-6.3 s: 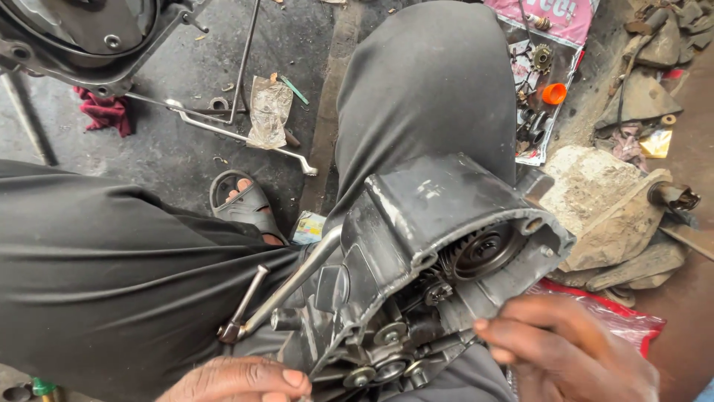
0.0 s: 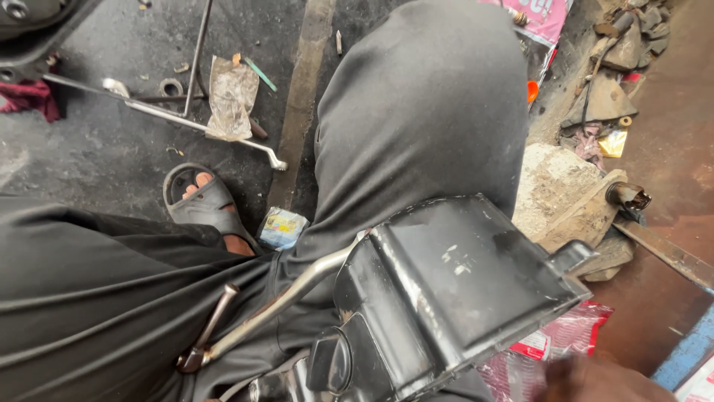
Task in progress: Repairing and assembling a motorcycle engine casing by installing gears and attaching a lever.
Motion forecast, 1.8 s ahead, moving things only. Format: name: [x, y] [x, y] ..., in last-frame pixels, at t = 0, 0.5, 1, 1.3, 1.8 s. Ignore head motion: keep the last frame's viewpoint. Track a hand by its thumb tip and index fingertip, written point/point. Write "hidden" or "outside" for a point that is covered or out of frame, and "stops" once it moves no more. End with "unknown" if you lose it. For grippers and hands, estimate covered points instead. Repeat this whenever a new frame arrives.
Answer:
grey engine casing cover with gears and kick-start lever: hidden [419, 308] [412, 293] [418, 299] [426, 302]
right hand: [560, 396]/[566, 378] [472, 372]/[493, 352] outside outside outside

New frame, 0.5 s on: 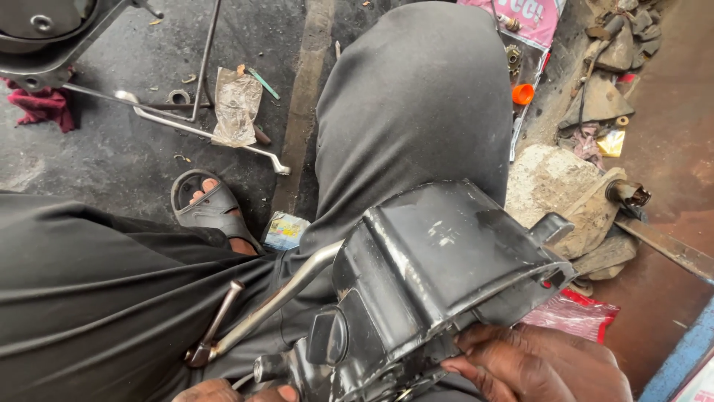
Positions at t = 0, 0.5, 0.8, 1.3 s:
grey engine casing cover with gears and kick-start lever: [418, 301] [410, 284] [415, 288] [422, 289]
right hand: [471, 364]/[491, 343] [625, 397]/outside outside outside

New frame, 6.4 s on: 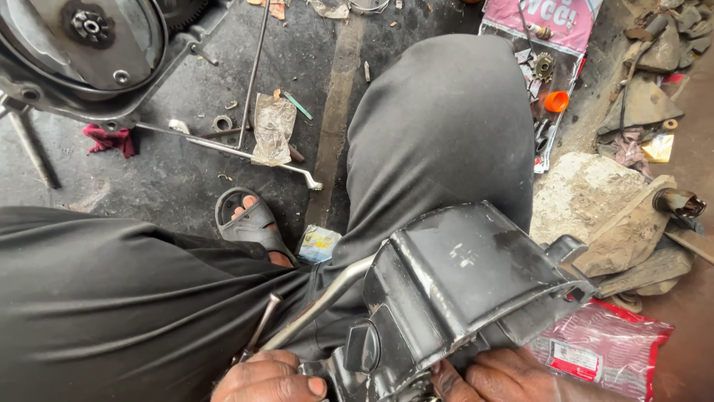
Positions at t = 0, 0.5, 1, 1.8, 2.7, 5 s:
grey engine casing cover with gears and kick-start lever: [446, 307] [437, 313] [437, 309] [446, 320] [431, 312] [366, 317]
right hand: [450, 376]/[445, 366] [455, 391]/[453, 385] outside/[467, 380] [475, 401]/[460, 364] outside/[448, 382] outside

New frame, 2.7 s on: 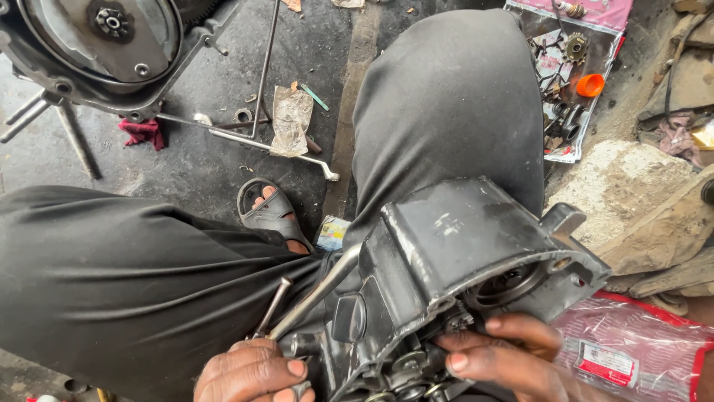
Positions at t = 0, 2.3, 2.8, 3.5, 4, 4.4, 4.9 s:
grey engine casing cover with gears and kick-start lever: [441, 296] [373, 296] [389, 309] [389, 309] [413, 312] [318, 350] [335, 290]
right hand: [451, 401]/[455, 363] outside [648, 330]/[649, 327] [597, 248]/[577, 243] [607, 256]/[577, 229] [618, 322]/[585, 264] [508, 394]/[499, 391]

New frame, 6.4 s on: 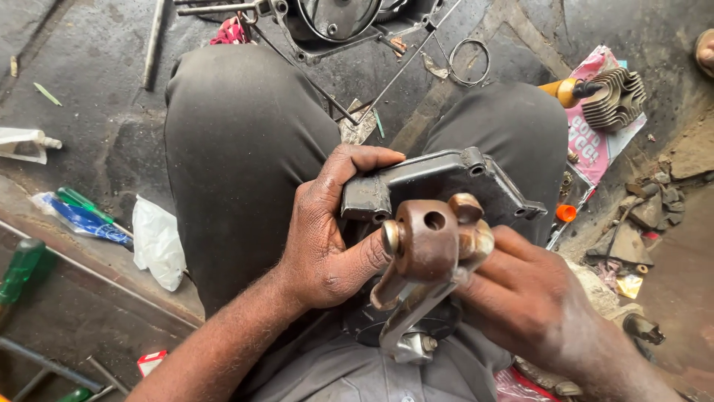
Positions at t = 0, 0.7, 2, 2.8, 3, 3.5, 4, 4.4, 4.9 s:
grey engine casing cover with gears and kick-start lever: [424, 229] [424, 229] [415, 233] [423, 234] [422, 234] [420, 235] [415, 236] [407, 238] [404, 241]
left hand: [402, 232]/[395, 166] [413, 232]/[398, 166] [401, 226]/[386, 166] [405, 228]/[394, 171] [407, 229]/[394, 171] [410, 230]/[390, 168] [398, 224]/[381, 170] [394, 220]/[375, 171] [397, 224]/[379, 175]
right hand: [461, 297]/[436, 266] [454, 296]/[434, 281] [473, 285]/[475, 279] [464, 294]/[437, 277] [458, 291]/[429, 273] [528, 305]/[523, 289] [443, 362]/[451, 281] [396, 363]/[421, 288] [427, 348]/[474, 289]

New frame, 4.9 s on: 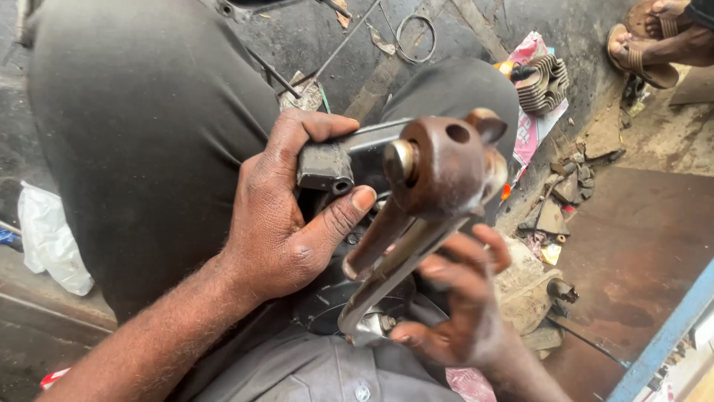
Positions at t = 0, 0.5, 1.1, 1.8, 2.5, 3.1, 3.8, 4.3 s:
grey engine casing cover with gears and kick-start lever: [368, 218] [376, 217] [387, 221] [391, 215] [392, 226] [376, 228] [411, 199] [396, 208]
left hand: [369, 194]/[349, 139] [379, 196]/[361, 139] [376, 190]/[356, 135] [393, 202]/[370, 135] [374, 198]/[364, 143] [375, 190]/[358, 138] [394, 199]/[375, 124] [398, 203]/[374, 133]
right hand: [397, 326]/[446, 262] [392, 309]/[447, 284] [429, 284]/[436, 246] [416, 270]/[413, 234] [419, 274]/[420, 263] [421, 257]/[437, 267] [407, 252]/[406, 238] [390, 248]/[378, 231]

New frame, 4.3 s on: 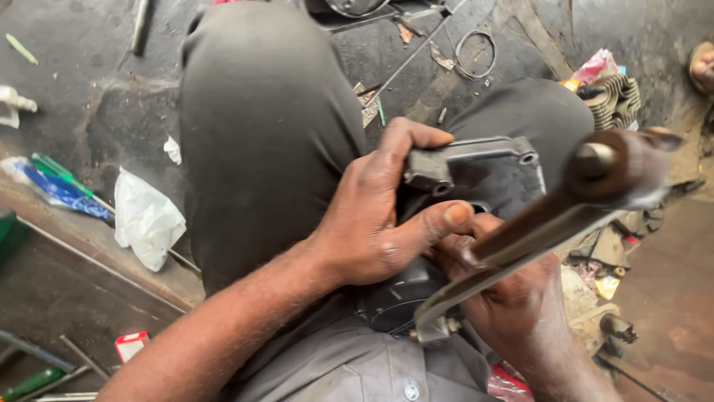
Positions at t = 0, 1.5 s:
grey engine casing cover with gears and kick-start lever: [457, 218] [439, 208]
left hand: [467, 211]/[441, 147] [451, 202]/[424, 141]
right hand: [446, 258]/[436, 240] [456, 320]/[450, 253]

